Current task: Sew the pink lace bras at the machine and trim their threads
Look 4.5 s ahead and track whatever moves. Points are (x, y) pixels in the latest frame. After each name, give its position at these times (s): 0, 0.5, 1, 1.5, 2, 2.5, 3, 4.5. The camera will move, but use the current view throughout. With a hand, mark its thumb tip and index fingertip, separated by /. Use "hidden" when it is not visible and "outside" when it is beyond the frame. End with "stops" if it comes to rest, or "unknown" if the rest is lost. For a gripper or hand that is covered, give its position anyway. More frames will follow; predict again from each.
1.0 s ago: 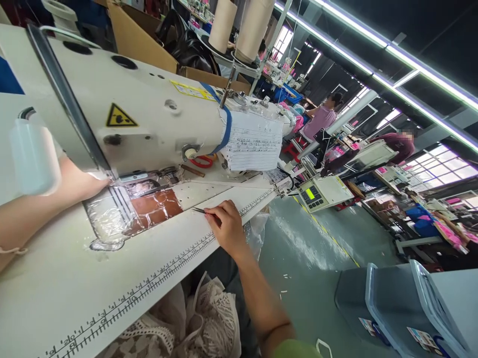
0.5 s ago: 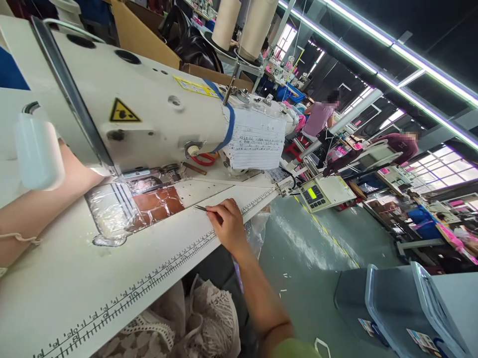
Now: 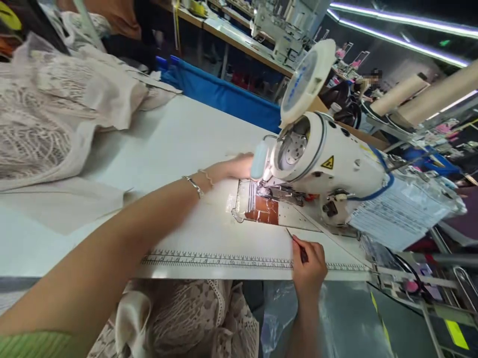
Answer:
orange thread snips: (299, 246) (301, 249) (298, 245) (294, 240) (291, 236) (301, 248) stops
pale pink elastic strip: hidden hidden hidden hidden hidden (235, 307) outside outside
left hand: (259, 177)/(262, 172) (254, 172)/(255, 173) (255, 165)/(258, 167) (255, 163)/(258, 165) (249, 171)/(250, 173) (227, 306)/(227, 300) outside outside

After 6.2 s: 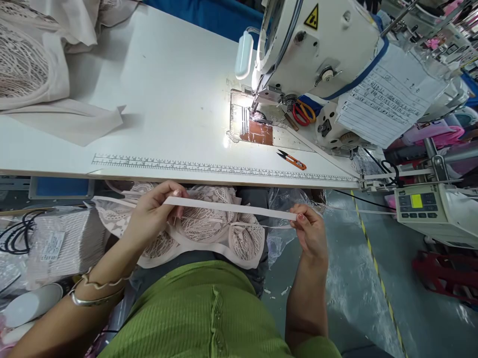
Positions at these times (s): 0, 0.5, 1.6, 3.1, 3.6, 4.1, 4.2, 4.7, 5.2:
pale pink elastic strip: (232, 208) (235, 209) (243, 205) (241, 223) (234, 223) (240, 225) (238, 226) (226, 219) (229, 219)
left hand: (186, 188)/(186, 201) (184, 189)/(183, 202) (190, 205)/(179, 210) (192, 203)/(220, 190) (166, 217)/(177, 208) (176, 223)/(177, 226) (178, 221)/(171, 229) (173, 216)/(161, 223) (174, 217)/(166, 225)
right hand: (298, 211)/(295, 223) (296, 213)/(295, 224) (300, 208)/(300, 218) (290, 205)/(291, 216) (306, 217)/(298, 230) (305, 221)/(297, 233) (297, 219)/(293, 231) (276, 215)/(280, 225) (276, 213)/(280, 227)

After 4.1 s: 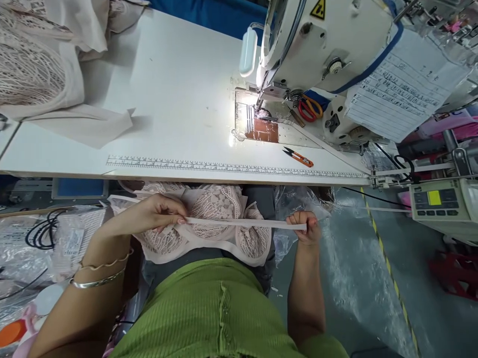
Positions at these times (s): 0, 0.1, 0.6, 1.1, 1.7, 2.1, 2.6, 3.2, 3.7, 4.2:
pale pink elastic strip: (246, 223) (245, 223) (233, 217) (236, 217) (233, 219) (229, 221) (241, 234) (267, 224) (259, 217) (258, 212)
left hand: (186, 221)/(187, 224) (187, 219)/(181, 227) (182, 214)/(171, 221) (183, 215)/(176, 223) (178, 217)/(165, 226) (159, 212)/(149, 225) (173, 227)/(166, 232) (269, 233)/(274, 217) (226, 209)/(219, 223) (212, 206)/(206, 220)
right hand: (313, 219)/(305, 231) (305, 216)/(300, 229) (283, 212)/(287, 224) (283, 210)/(287, 225) (296, 214)/(293, 227) (310, 221)/(302, 235) (319, 235)/(308, 242) (268, 223)/(263, 229) (298, 219)/(294, 231) (309, 211)/(305, 226)

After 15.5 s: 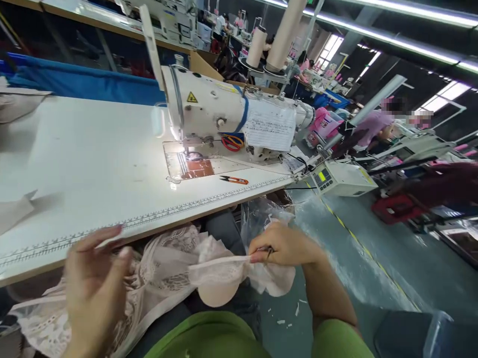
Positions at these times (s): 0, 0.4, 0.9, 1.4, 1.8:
pink lace bra: (235, 271) (234, 297) (235, 293) (214, 266) (202, 275)
left hand: (139, 252)/(140, 230) (236, 279)/(224, 291) (220, 302)/(212, 314) (202, 252)/(202, 260) (191, 256)/(200, 257)
right hand: (245, 260)/(251, 266) (248, 278)/(255, 285) (263, 262)/(269, 271) (246, 223)/(250, 228) (220, 248)/(202, 241)

